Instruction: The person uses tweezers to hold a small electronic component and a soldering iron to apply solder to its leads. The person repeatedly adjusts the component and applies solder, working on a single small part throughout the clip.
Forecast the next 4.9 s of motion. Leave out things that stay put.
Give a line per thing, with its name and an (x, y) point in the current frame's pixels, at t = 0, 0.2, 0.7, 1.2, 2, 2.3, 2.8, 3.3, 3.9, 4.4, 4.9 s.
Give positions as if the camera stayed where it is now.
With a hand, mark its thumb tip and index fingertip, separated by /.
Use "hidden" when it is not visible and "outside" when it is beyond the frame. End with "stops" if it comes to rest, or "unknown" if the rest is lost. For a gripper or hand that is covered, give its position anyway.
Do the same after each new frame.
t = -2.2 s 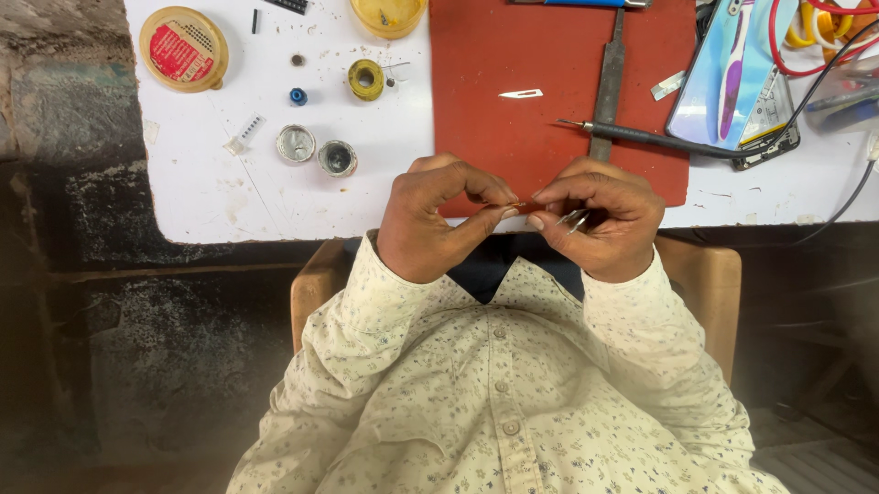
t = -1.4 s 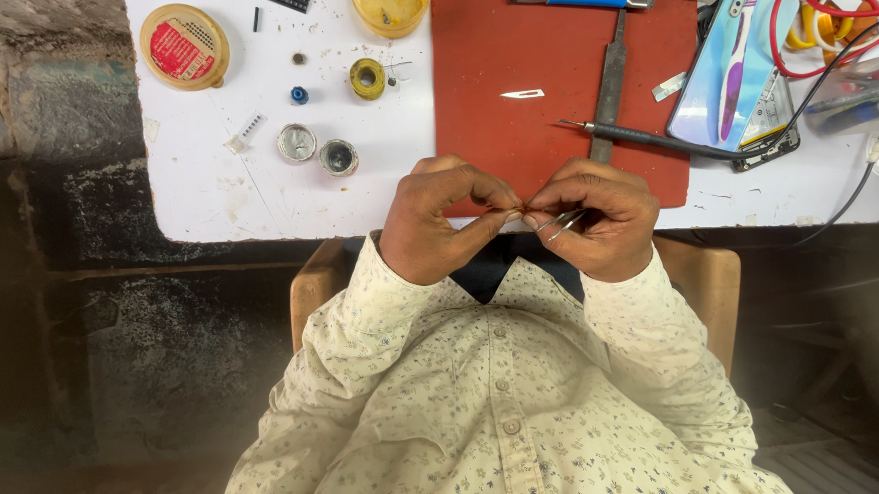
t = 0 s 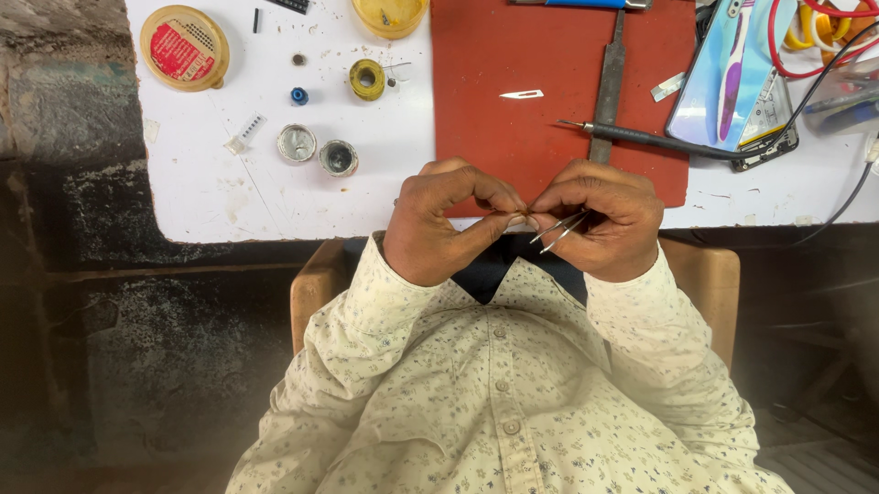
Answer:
left hand: (509, 221)/(506, 210) (507, 221)/(506, 210) (508, 219)/(507, 207) (508, 220)/(508, 211) (511, 205)/(501, 191) (511, 205)/(500, 193) (516, 214)/(509, 201) stops

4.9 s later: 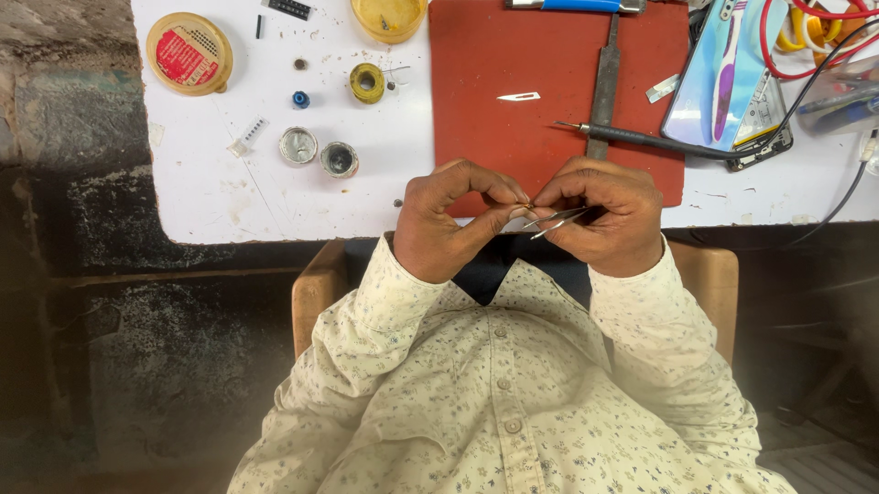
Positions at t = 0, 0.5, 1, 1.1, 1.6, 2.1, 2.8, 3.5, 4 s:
metal tweezers: (564, 218) (565, 218) (561, 218) (561, 218) (567, 214) (623, 178) (599, 230) (596, 240) (591, 246)
right hand: (530, 211)/(543, 202) (529, 211)/(541, 199) (532, 211)/(542, 201) (533, 211)/(541, 201) (541, 212)/(541, 200) (624, 199)/(610, 187) (544, 219)/(579, 194) stops

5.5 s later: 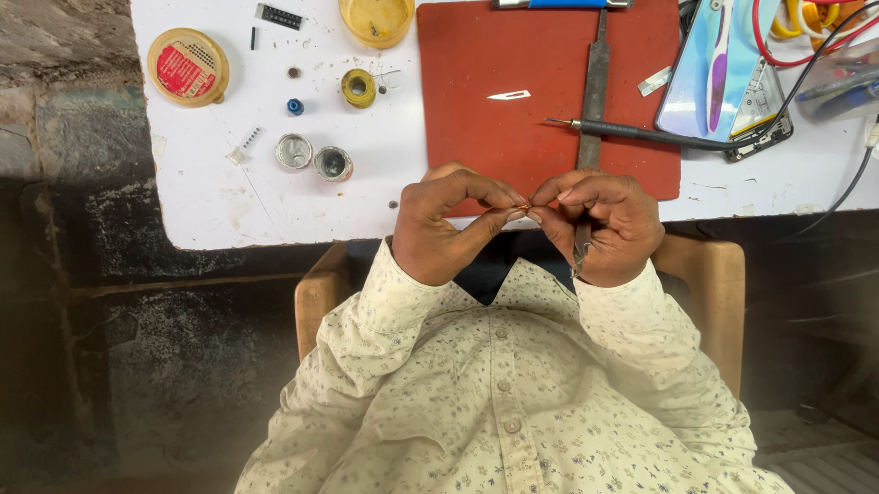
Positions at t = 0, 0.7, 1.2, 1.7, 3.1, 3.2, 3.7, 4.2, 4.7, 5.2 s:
metal tweezers: (581, 243) (588, 236) (678, 208) (680, 179) (591, 199) (589, 201) (609, 194) (625, 184) (618, 192) (618, 195)
tiny copper-colored component: (527, 207) (525, 204) (523, 175) (539, 160) (564, 175) (563, 175) (560, 177) (566, 190) (566, 197) (566, 198)
left hand: (514, 216)/(507, 206) (509, 210)/(504, 204) (509, 179)/(499, 174) (526, 166)/(517, 162) (548, 187)/(543, 183) (548, 188)/(543, 182) (541, 187)/(539, 183) (545, 199)/(542, 196) (551, 206)/(545, 199) (550, 206)/(548, 200)
right hand: (539, 210)/(569, 191) (541, 213)/(575, 189) (638, 207)/(672, 177) (675, 198)/(657, 186) (580, 212)/(579, 168) (579, 211)/(578, 170) (589, 206)/(586, 171) (585, 187)/(589, 174) (573, 198)/(575, 187) (575, 200)/(576, 189)

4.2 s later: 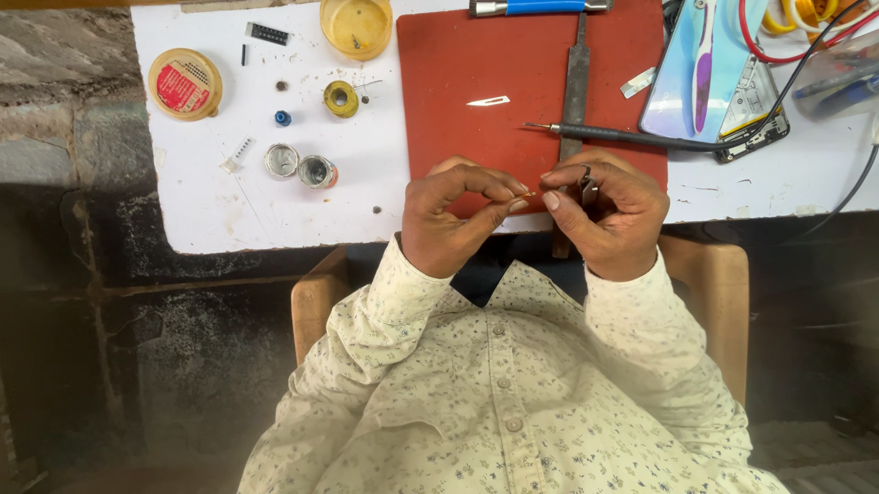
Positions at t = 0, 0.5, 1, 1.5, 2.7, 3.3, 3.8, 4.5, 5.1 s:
metal tweezers: (588, 188) (583, 196) (584, 199) (584, 202) (587, 200) (586, 203) (590, 198) (660, 186) (661, 185)
tiny copper-colored component: (529, 195) (531, 201) (531, 203) (532, 203) (534, 201) (534, 201) (534, 196) (517, 132) (527, 115)
left hand: (510, 204)/(505, 201) (516, 211)/(508, 204) (516, 211)/(511, 205) (518, 210)/(513, 202) (520, 209)/(514, 201) (516, 209)/(513, 201) (515, 205)/(511, 197) (512, 137)/(505, 128) (522, 119)/(517, 112)
right hand: (549, 192)/(552, 179) (539, 203)/(541, 191) (542, 204)/(542, 193) (540, 204)/(542, 194) (540, 203)/(544, 193) (540, 201)/(544, 192) (542, 202)/(547, 188) (614, 186)/(621, 175) (618, 185)/(621, 169)

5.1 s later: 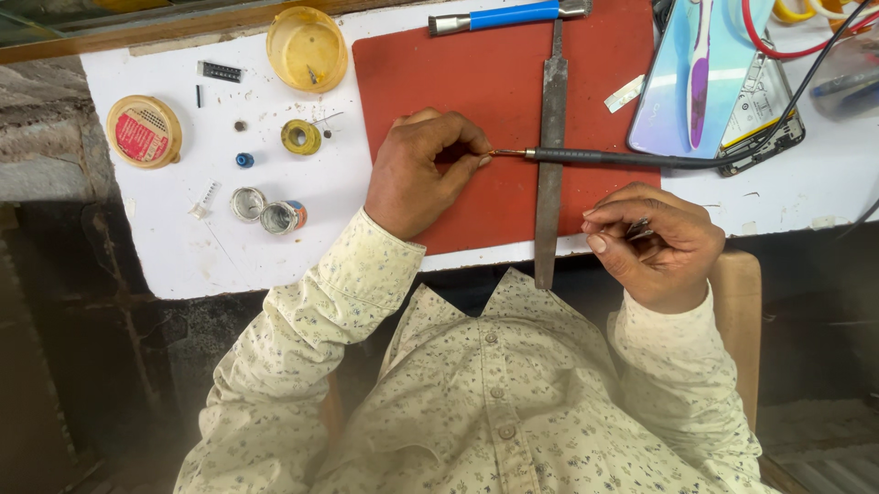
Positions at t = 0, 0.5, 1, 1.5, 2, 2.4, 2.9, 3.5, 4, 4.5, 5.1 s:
metal tweezers: (639, 231) (631, 219) (621, 195) (565, 156) (555, 155) (551, 157) (550, 157) (589, 164) (526, 224) (529, 241) (525, 238)
tiny copper-colored component: (490, 154) (491, 151) (490, 153) (489, 153) (488, 154) (488, 155) (487, 155) (482, 166) (482, 207) (488, 220) (486, 217)
left hand: (486, 157)/(479, 152) (484, 153)/(478, 150) (484, 154)/(479, 151) (479, 154)/(477, 152) (477, 153)/(476, 152) (478, 156)/(477, 154) (479, 155)/(476, 155) (467, 174)/(462, 170) (469, 214)/(461, 204) (472, 224)/(467, 214) (474, 226)/(472, 209)
right hand: (593, 229)/(595, 212) (589, 220)/(592, 202) (616, 207)/(603, 165) (579, 163)/(577, 149) (581, 162)/(567, 147) (577, 163)/(564, 150) (575, 164)/(562, 151) (585, 186)/(574, 162) (509, 231)/(501, 201) (499, 230)/(501, 213) (504, 226)/(498, 217)

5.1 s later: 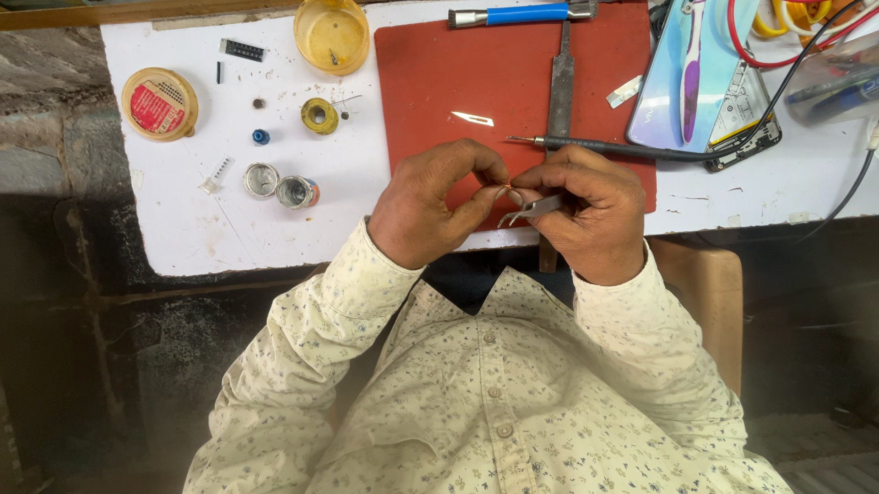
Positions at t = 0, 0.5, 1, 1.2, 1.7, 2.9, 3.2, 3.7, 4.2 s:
metal tweezers: (543, 207) (540, 203) (598, 193) (644, 186) (612, 250) (617, 140) (607, 28) (584, 29) (533, 44)
tiny copper-colored component: (507, 185) (506, 185) (508, 183) (502, 181) (505, 167) (490, 122) (489, 122) (480, 131) (482, 129)
black soldering iron: (585, 145) (585, 145) (585, 145) (585, 145) (567, 192) (539, 158) stops
left hand: (496, 193)/(497, 175) (497, 194)/(493, 177) (500, 188)/(495, 175) (495, 187)/(489, 174) (496, 174)/(488, 166) (486, 130)/(479, 124) (483, 133)/(478, 127) (475, 143)/(467, 138) (476, 139)/(469, 135)
right hand: (522, 197)/(518, 186) (529, 201)/(517, 182) (568, 187)/(574, 163) (618, 165)/(639, 132) (599, 221)/(618, 207) (601, 162)/(610, 138) (605, 38)/(602, 20) (591, 45)/(588, 20) (534, 54)/(530, 36)

